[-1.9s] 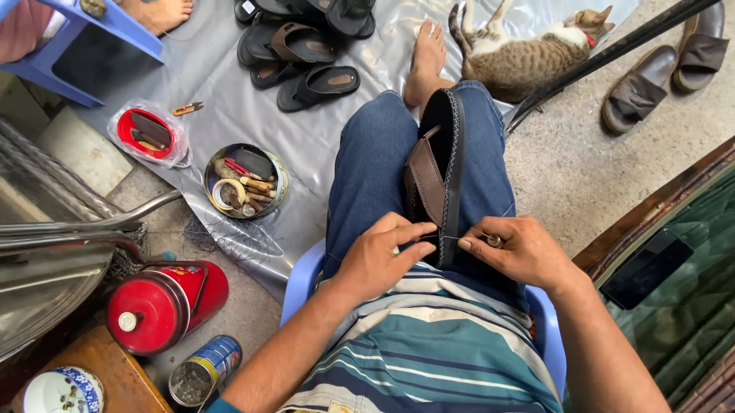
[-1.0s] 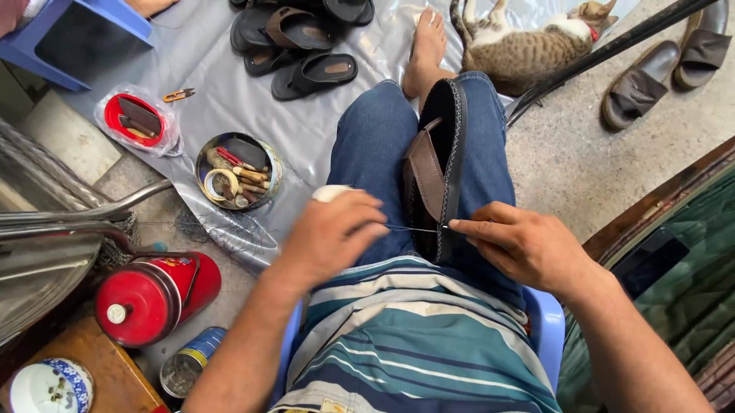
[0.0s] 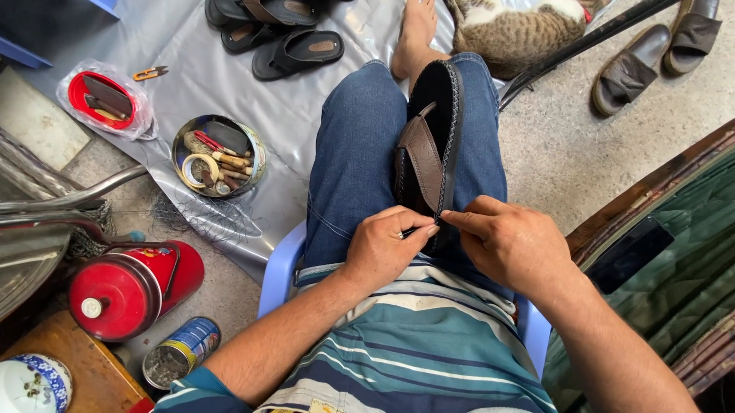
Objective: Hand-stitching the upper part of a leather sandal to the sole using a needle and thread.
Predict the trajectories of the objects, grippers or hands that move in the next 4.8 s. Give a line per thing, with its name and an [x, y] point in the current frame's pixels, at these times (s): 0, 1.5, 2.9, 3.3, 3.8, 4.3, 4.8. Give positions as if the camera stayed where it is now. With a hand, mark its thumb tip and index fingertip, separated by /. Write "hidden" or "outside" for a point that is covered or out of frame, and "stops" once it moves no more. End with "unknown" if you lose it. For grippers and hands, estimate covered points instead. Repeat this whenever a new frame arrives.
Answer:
wooden-handled stitching awl: [446, 218] [442, 218] [463, 226] [509, 182] [493, 200] [478, 218] [480, 222]
thin stitching thread: [423, 227] [426, 216] [419, 229] [438, 204] [449, 217] [421, 222] [443, 220]
left hand: [432, 227]/[436, 221] [418, 231]/[415, 217] [413, 249]/[412, 223] [396, 204]/[401, 202] [400, 232]/[408, 222] [396, 237]/[401, 229] [385, 276]/[410, 253]
right hand: [467, 233]/[448, 219] [449, 233]/[442, 221] [452, 233]/[435, 227] [490, 175]/[487, 190] [497, 202]/[503, 166] [451, 208]/[451, 201] [456, 215]/[454, 210]

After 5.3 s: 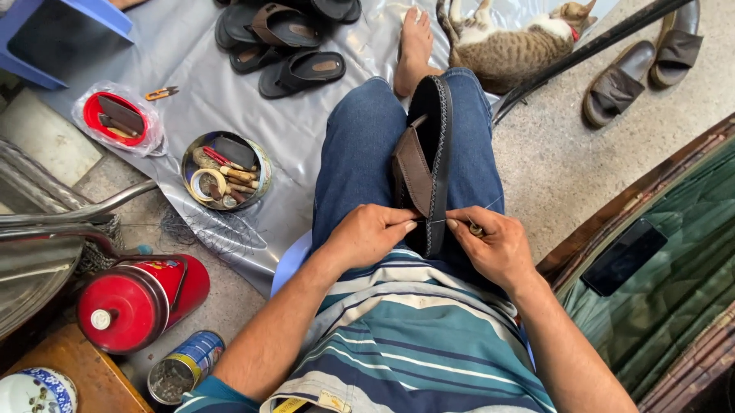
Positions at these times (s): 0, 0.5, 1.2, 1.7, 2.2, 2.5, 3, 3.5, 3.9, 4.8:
black sandal with brown leather strap: [424, 166] [424, 166] [423, 167] [427, 164] [433, 164] [437, 159] stops
wooden-handled stitching awl: [474, 228] [465, 242] [447, 220] [448, 219] [454, 217] [456, 213] [448, 210] hidden hidden hidden
thin stitching thread: [434, 220] [431, 236] [380, 219] [415, 225] [338, 219] hidden hidden hidden [336, 220] hidden
left hand: [418, 225]/[423, 213] [424, 248]/[433, 236] [314, 207]/[319, 173] [424, 239]/[419, 181] [445, 238]/[452, 184] [449, 234]/[463, 181] [438, 230]/[452, 174] [444, 232]/[458, 178] [452, 235]/[465, 182] [447, 235]/[458, 183]
right hand: [450, 222]/[448, 216] [437, 246]/[435, 242] [460, 235]/[445, 218] [463, 232]/[444, 218] [474, 238]/[453, 219] [472, 226]/[455, 213] [458, 219]/[452, 213] [456, 219]/[453, 213] [467, 224]/[456, 213] [474, 228]/[454, 214]

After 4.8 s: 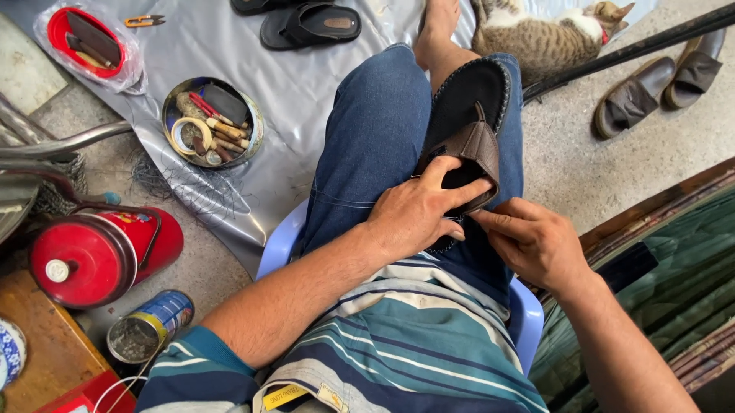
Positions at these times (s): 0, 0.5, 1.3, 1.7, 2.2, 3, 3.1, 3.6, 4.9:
black sandal with brown leather strap: [467, 151] [467, 150] [466, 148] [459, 152] [458, 153] [459, 155] [458, 156] [452, 155] [456, 149]
wooden-handled stitching awl: hidden hidden hidden [465, 216] [463, 215] [464, 217] [464, 217] [527, 217] [459, 237]
thin stitching thread: hidden hidden hidden [435, 220] [438, 224] [437, 226] [444, 217] [486, 215] [432, 224]
left hand: [462, 237]/[486, 183] [461, 238]/[486, 183] [462, 234]/[486, 180] [447, 238]/[454, 182] [438, 231]/[439, 222] [428, 217]/[425, 200] [436, 228]/[436, 207] [443, 215]/[427, 214] [432, 247]/[432, 205]
right hand: [489, 232]/[472, 214] [483, 226]/[470, 215] [472, 221]/[470, 214] [475, 227]/[472, 215] [472, 230]/[464, 217] [474, 228]/[466, 216] [472, 228]/[464, 215] [535, 244]/[513, 215] [444, 238]/[436, 224]

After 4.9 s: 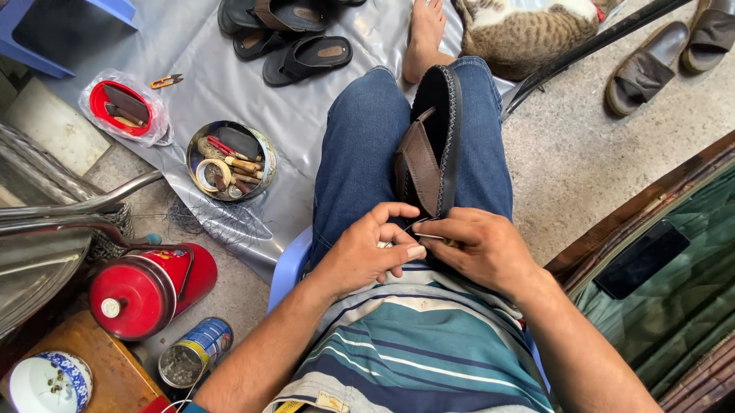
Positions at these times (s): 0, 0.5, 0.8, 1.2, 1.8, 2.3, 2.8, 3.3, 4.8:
black sandal with brown leather strap: [428, 155] [429, 165] [429, 164] [429, 164] [429, 164] [430, 165] [438, 170] [587, 134] [449, 203]
wooden-handled stitching awl: [442, 239] [466, 229] [482, 223] [473, 218] [494, 216] [493, 222] [548, 168] [626, 187] [513, 139]
thin stitching thread: [416, 229] [464, 210] [436, 220] [430, 224] [446, 219] [444, 219] [479, 224] [529, 198] hidden
left hand: [417, 252]/[416, 211] [406, 235]/[409, 219] [408, 237]/[417, 228] [412, 246]/[417, 239] [423, 255]/[426, 216] [417, 221]/[428, 209] [450, 236]/[438, 204] [517, 313]/[530, 300] [324, 235]/[333, 208]
right hand: [428, 241]/[417, 228] outside/[734, 159] [460, 222]/[456, 209] [452, 217]/[454, 207] [463, 218]/[465, 215] [456, 221]/[459, 216] [520, 154]/[522, 135] [701, 130]/[678, 154] [480, 160]/[500, 122]

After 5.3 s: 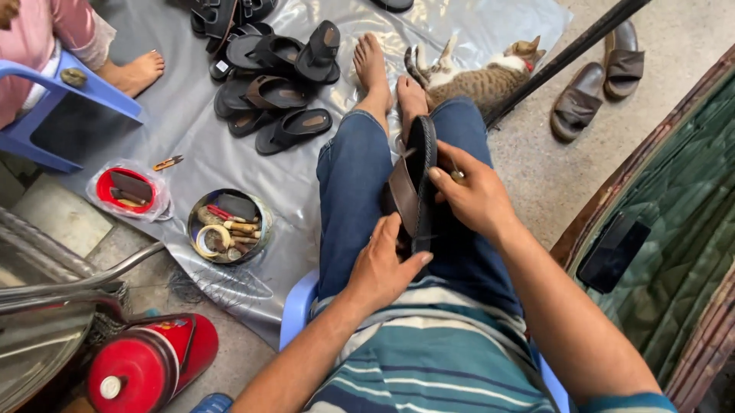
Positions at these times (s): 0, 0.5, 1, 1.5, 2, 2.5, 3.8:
wooden-handled stitching awl: [457, 176] [496, 246] [439, 232] [441, 235] [441, 234] [441, 234] [472, 233]
thin stitching thread: hidden [444, 247] hidden hidden hidden [419, 244] [451, 233]
left hand: [430, 254]/[398, 212] [434, 256]/[402, 215] [429, 263]/[406, 222] [435, 259]/[420, 219] [446, 254]/[444, 213] [400, 259]/[405, 251] [436, 247]/[436, 218]
right hand: [427, 171]/[430, 142] [468, 253]/[460, 239] [451, 245]/[434, 230] [460, 248]/[438, 236] [460, 247]/[444, 235] [455, 242]/[443, 233] [493, 248]/[463, 228]

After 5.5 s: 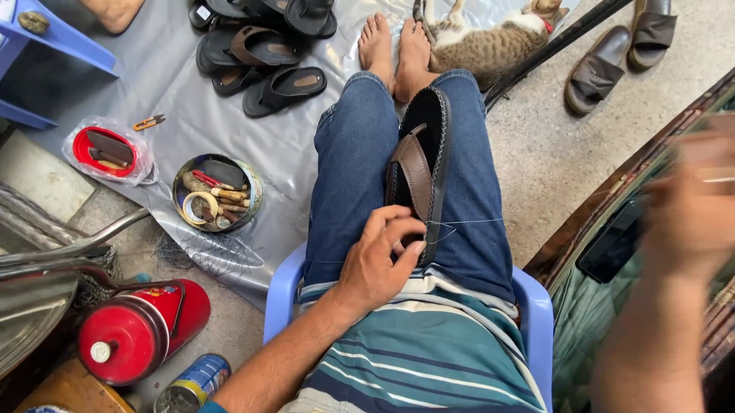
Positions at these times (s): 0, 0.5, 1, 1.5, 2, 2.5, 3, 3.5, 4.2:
wooden-handled stitching awl: [714, 180] [458, 223] [468, 231] [467, 239] [475, 220] [442, 220] [445, 221] [452, 215] hidden
thin stitching thread: [462, 223] [426, 220] [430, 221] [428, 224] [433, 234] [441, 238] [446, 241] [457, 236] [457, 234]
left hand: [420, 244]/[424, 229] [406, 268]/[415, 269] [421, 234]/[412, 210] [400, 240]/[407, 221] [390, 226]/[390, 187] [421, 241]/[411, 186] [429, 238]/[428, 186] [445, 235]/[455, 187] [441, 237]/[454, 187]
right hand: [707, 183]/[707, 177] [432, 220]/[435, 216] [442, 224]/[442, 219] [442, 234]/[443, 223] [482, 226]/[462, 205] [459, 234]/[441, 218] [466, 235]/[444, 218] [469, 225]/[453, 213] [458, 220]/[452, 216]

